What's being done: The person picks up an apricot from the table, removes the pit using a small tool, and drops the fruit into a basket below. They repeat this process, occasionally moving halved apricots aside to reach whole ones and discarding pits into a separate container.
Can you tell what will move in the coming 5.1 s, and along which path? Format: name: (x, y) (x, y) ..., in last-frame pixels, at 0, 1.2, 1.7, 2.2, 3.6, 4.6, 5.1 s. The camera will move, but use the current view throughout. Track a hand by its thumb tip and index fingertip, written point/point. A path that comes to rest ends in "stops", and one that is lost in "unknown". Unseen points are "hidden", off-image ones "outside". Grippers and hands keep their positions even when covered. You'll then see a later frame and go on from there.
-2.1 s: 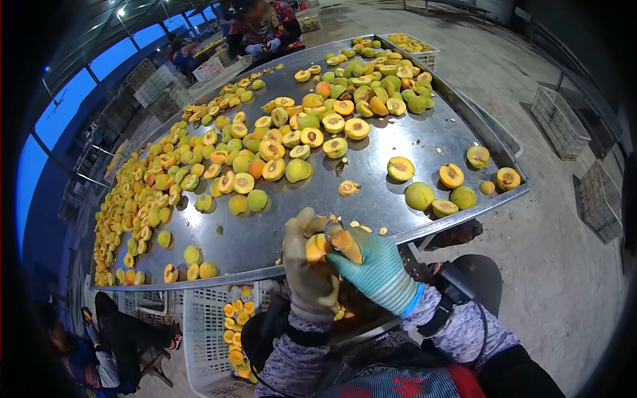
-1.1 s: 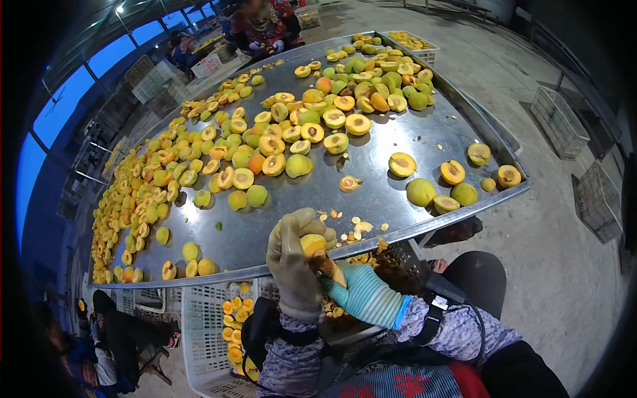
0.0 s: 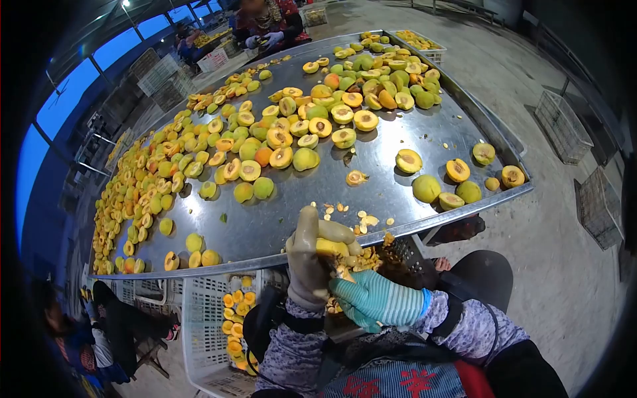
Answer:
small pitting tool with orange handle: (341, 273) (351, 271) (346, 278) (369, 258) (359, 260) (396, 255) (399, 270)
orange apricot half: (330, 248) (334, 252) (335, 259) (327, 237) (348, 246) (264, 276) hidden
left hand: (304, 213)/(337, 230) (301, 226)/(347, 232) (303, 236)/(340, 235) (299, 221)/(324, 205) (339, 228)/(343, 212) (239, 254)/(262, 244) (438, 203)/(446, 172)
right hand: (330, 285)/(335, 305) (343, 288)/(351, 279) (345, 310)/(340, 310) (356, 269)/(368, 249) (350, 274)/(356, 272) (393, 263)/(406, 258) (401, 278)/(411, 268)

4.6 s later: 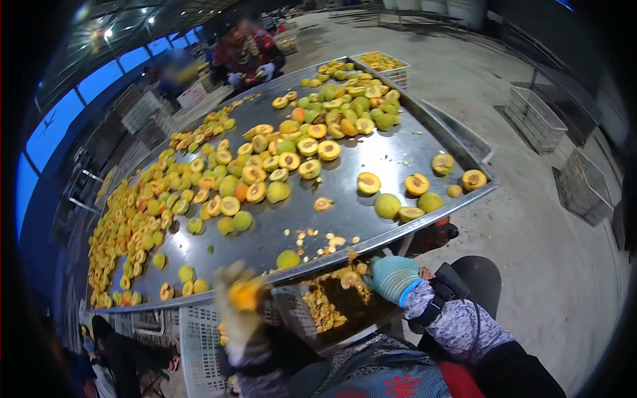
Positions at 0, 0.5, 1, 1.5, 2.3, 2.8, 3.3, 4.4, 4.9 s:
small pitting tool with orange handle: (363, 269) (366, 281) (372, 243) (328, 269) (320, 281) (328, 291) (339, 288) (321, 281) (317, 278)
yellow-orange apricot half: (368, 183) (371, 178) (331, 234) (311, 262) (309, 269) (324, 275) (301, 262) stops
round green apricot: (387, 205) (391, 205) (362, 182) stops
left hand: (222, 276)/(242, 267) (391, 217)/(396, 189) (323, 205)/(346, 205) (322, 249)/(314, 234) (282, 245)/(312, 247) (318, 266)/(333, 253) (272, 242)/(296, 232) (276, 249)/(305, 248) (275, 247)/(306, 240)
right hand: (361, 276)/(374, 270) (367, 288)/(377, 278) (369, 255)/(376, 244) (326, 279)/(337, 268) (316, 293)/(318, 305) (321, 303)/(320, 303) (330, 301)/(336, 293) (321, 293)/(335, 289) (314, 286)/(313, 269)

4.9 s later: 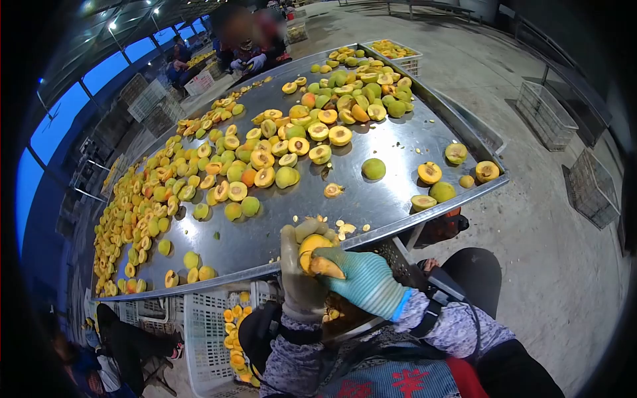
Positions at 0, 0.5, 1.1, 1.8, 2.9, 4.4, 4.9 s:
small pitting tool with orange handle: (326, 267) (352, 283) (331, 272) (310, 253) (314, 273) (343, 276) (348, 268)
yellow-orange apricot half: (315, 251) (252, 281) hidden hidden hidden hidden hidden
yellow-green apricot half: (233, 211) (233, 211) (235, 208) (285, 241) (294, 251) (292, 255) hidden
left hand: (283, 234)/(316, 227) (222, 270)/(241, 258) (243, 211)/(234, 204) (277, 229)/(288, 220) (266, 234)/(303, 242) (260, 231)/(290, 232) (205, 287)/(207, 284)
right hand: (323, 275)/(322, 257) (356, 287)/(362, 279) (331, 281)/(339, 268) (306, 265)/(317, 251) (302, 280)/(307, 281) (342, 284)/(351, 277) (345, 281)/(356, 272)

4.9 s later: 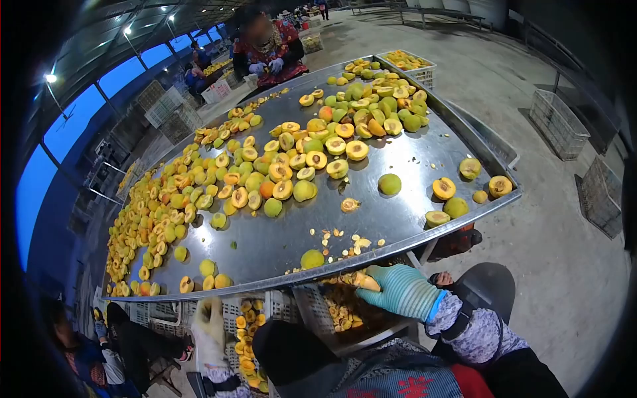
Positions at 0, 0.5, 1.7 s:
small pitting tool with orange handle: (362, 282) (362, 273) (350, 244)
large yellow-green apricot half: (305, 191) (306, 187) (328, 232)
left hand: (222, 295)/(223, 292) (324, 194)/(311, 186) (332, 244)/(323, 209)
right hand: (358, 294)/(370, 286) (358, 285)/(366, 267) (343, 258)/(344, 249)

